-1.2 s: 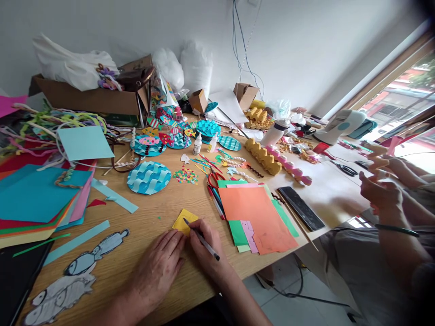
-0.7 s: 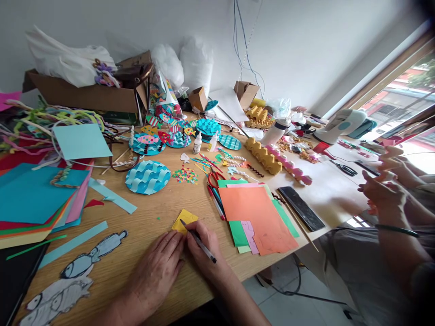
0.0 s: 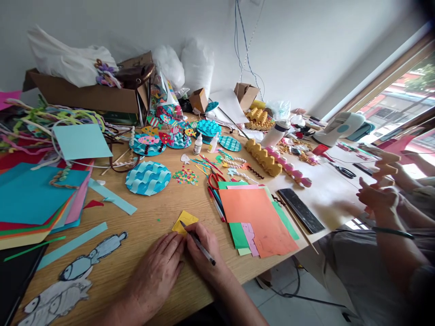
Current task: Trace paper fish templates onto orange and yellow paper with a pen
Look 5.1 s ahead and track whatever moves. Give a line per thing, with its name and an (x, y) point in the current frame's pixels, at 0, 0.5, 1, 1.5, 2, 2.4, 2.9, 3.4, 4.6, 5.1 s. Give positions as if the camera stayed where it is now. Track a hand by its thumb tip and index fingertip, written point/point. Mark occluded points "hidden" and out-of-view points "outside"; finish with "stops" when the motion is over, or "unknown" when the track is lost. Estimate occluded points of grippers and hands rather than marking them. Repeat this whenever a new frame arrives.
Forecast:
left hand: (177, 257)/(186, 242) (177, 256)/(187, 242) (177, 257)/(187, 242) (177, 254)/(187, 240) (173, 241)/(184, 230) (175, 242)/(184, 230) (175, 242)/(184, 231) (176, 242)/(184, 231) (175, 243)/(184, 231) (170, 243)/(182, 231)
right hand: (189, 236)/(184, 235) (189, 236)/(184, 235) (190, 236)/(186, 235) (194, 235)/(189, 234) (193, 235)/(188, 234) (192, 235)/(186, 234) (192, 236)/(186, 234) (194, 236)/(189, 235) (195, 235)/(190, 234) (196, 233)/(193, 232)

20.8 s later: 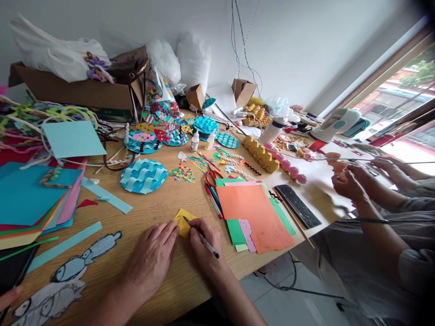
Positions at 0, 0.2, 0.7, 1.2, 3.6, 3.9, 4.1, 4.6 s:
black and clear ballpoint pen: (201, 237) (200, 237) (200, 236) (200, 238) (201, 263) (206, 259) (211, 255) (216, 242)
left hand: (169, 241)/(181, 229) (169, 241)/(180, 229) (169, 241)/(180, 229) (168, 242)/(180, 229) (162, 236)/(157, 236) unknown
right hand: (194, 231)/(187, 227) (193, 231)/(186, 227) (193, 231)/(187, 227) (193, 231)/(186, 228) (191, 249)/(182, 250) (196, 244)/(188, 245) (201, 240)/(193, 241) (203, 229)/(196, 228)

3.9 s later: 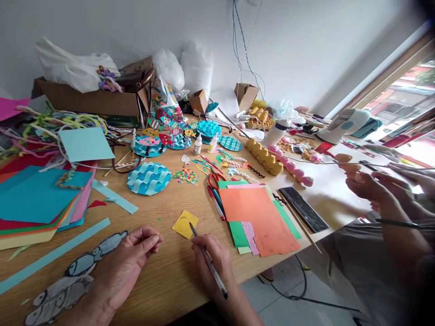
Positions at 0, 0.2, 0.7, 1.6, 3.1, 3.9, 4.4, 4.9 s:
black and clear ballpoint pen: (208, 260) (212, 256) (217, 243) (215, 243) (206, 251) stops
right hand: (198, 245)/(190, 246) (203, 241)/(195, 242) (205, 231)/(198, 229) (203, 238)/(200, 236) (194, 242)/(190, 245) stops

